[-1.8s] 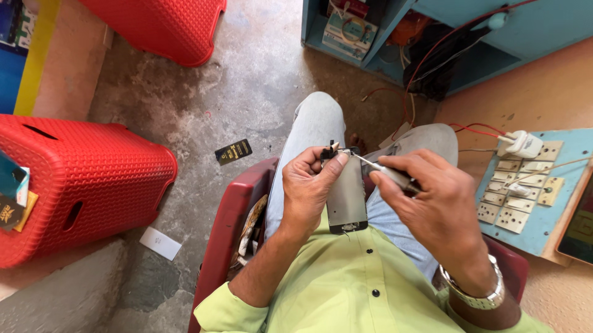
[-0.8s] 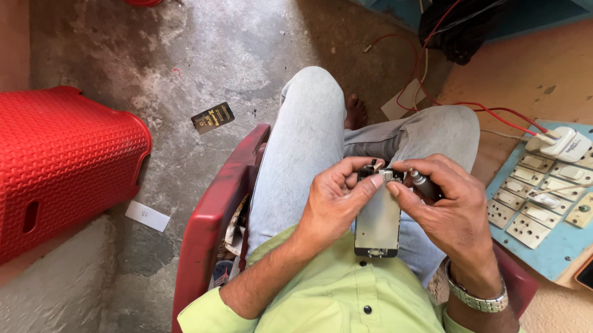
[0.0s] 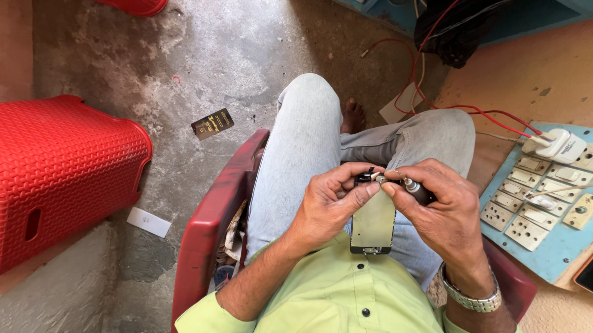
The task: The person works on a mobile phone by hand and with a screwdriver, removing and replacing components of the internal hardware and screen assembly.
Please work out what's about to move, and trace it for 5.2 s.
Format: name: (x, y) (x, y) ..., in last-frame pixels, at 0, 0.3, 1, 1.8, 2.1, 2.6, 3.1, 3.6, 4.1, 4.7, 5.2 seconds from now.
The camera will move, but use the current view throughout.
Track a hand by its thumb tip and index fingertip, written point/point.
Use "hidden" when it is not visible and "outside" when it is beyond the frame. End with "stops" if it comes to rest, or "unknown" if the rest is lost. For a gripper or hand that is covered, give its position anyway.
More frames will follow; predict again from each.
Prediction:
phone screen assembly: (373, 214) (373, 215) (372, 214) (357, 211) (355, 212) (356, 213) (355, 212) (354, 211) (352, 214) stops
grey precision screwdriver: (416, 190) (415, 190) (412, 190) (418, 194) (410, 192) (408, 192) (408, 191) (408, 191) (405, 191) stops
left hand: (373, 190)/(381, 173) (372, 189)/(381, 174) (372, 186)/(377, 174) (360, 181)/(356, 158) (359, 181)/(354, 156) (359, 182)/(354, 158) (360, 182)/(353, 157) (357, 184)/(351, 155) (359, 186)/(351, 153) stops
right hand: (387, 186)/(392, 171) (387, 186)/(392, 172) (384, 188)/(387, 172) (403, 202)/(410, 181) (396, 196)/(402, 175) (393, 197)/(398, 176) (392, 196)/(397, 175) (394, 196)/(396, 176) (393, 200)/(394, 180) (388, 201)/(392, 182) (385, 201)/(394, 182)

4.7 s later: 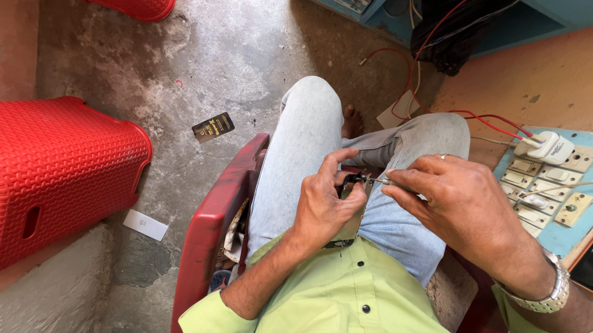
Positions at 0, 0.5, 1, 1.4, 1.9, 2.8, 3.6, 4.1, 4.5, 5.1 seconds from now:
phone screen assembly: (352, 212) (352, 212) (350, 214) (348, 214) (347, 213) (343, 213) (340, 216) stops
grey precision screwdriver: (404, 187) (402, 186) (403, 189) (401, 189) (400, 189) (393, 195) (390, 199) (392, 193) (388, 199) (390, 201)
left hand: (361, 185)/(352, 150) (361, 185)/(353, 148) (360, 187)/(353, 147) (357, 186)/(352, 145) (357, 183)/(348, 142) (353, 183)/(343, 139) (351, 186)/(342, 142) (349, 187)/(341, 144) stops
right hand: (388, 196)/(392, 177) (385, 196)/(394, 178) (384, 196)/(395, 183) (383, 198)/(394, 183) (380, 198)/(390, 182) (374, 204)/(387, 187) (371, 210)/(381, 186) (372, 200)/(387, 190) (369, 206)/(379, 188) (372, 209)/(383, 190)

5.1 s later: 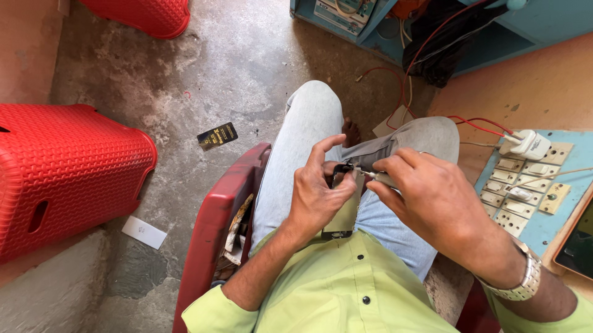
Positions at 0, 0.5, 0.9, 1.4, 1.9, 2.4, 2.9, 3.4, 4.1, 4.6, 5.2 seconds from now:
phone screen assembly: (345, 204) (354, 206) (358, 213) (356, 217) (359, 209) (358, 202) (357, 202) (356, 203) (358, 219) (357, 220) (362, 204)
grey precision screwdriver: (388, 180) (411, 179) (406, 197) (404, 204) (408, 198) (408, 199) (408, 199) (408, 201) (402, 201) (398, 201) (415, 203)
left hand: (351, 174)/(339, 137) (359, 178)/(352, 149) (363, 189)/(363, 172) (361, 191)/(362, 176) (361, 202)/(363, 180) (361, 206)/(367, 187) (362, 208)/(368, 186) (361, 208)/(366, 189) (361, 195)/(361, 187) (360, 195)/(361, 187) (365, 210)/(369, 189)
right hand: (372, 189)/(381, 171) (382, 183)/(382, 161) (375, 191)/(379, 173) (372, 196)/(377, 181) (376, 200)/(378, 189) (376, 202)/(380, 192) (376, 202)/(379, 192) (375, 204)/(378, 193) (371, 201)/(371, 184) (367, 202)/(369, 186) (379, 206)/(394, 184)

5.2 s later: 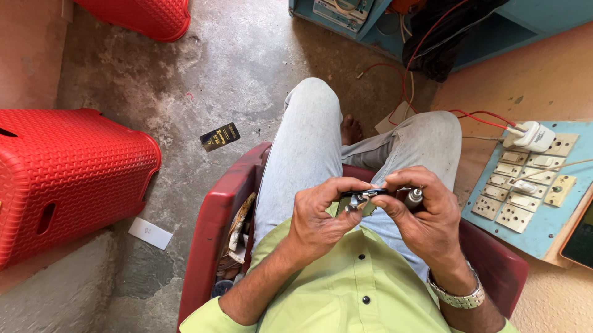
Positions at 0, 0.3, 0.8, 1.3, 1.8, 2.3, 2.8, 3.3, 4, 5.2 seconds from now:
phone screen assembly: (359, 200) (360, 201) (357, 214) (358, 217) (355, 215) (346, 202) (346, 201) (342, 193) (337, 190) (336, 190)
grey precision screwdriver: (413, 198) (414, 199) (405, 200) (407, 194) (406, 187) (390, 198) (381, 196) (379, 197) (376, 206) (377, 204)
left hand: (363, 206)/(366, 184) (361, 208)/(366, 186) (361, 198)/(361, 182) (360, 193)/(361, 180) (355, 188)/(355, 177) (344, 180)/(342, 168) (344, 181)/(341, 168) (344, 189)/(338, 168) (344, 192)/(333, 170) (340, 193)/(332, 171)
right hand: (377, 201)/(391, 179) (377, 202)/(393, 181) (369, 201)/(374, 185) (372, 199)/(383, 174) (378, 195)/(392, 170) (375, 201)/(388, 186) (367, 197)/(381, 180) (365, 203)/(373, 188) (358, 207)/(377, 188) (359, 203)/(374, 190)

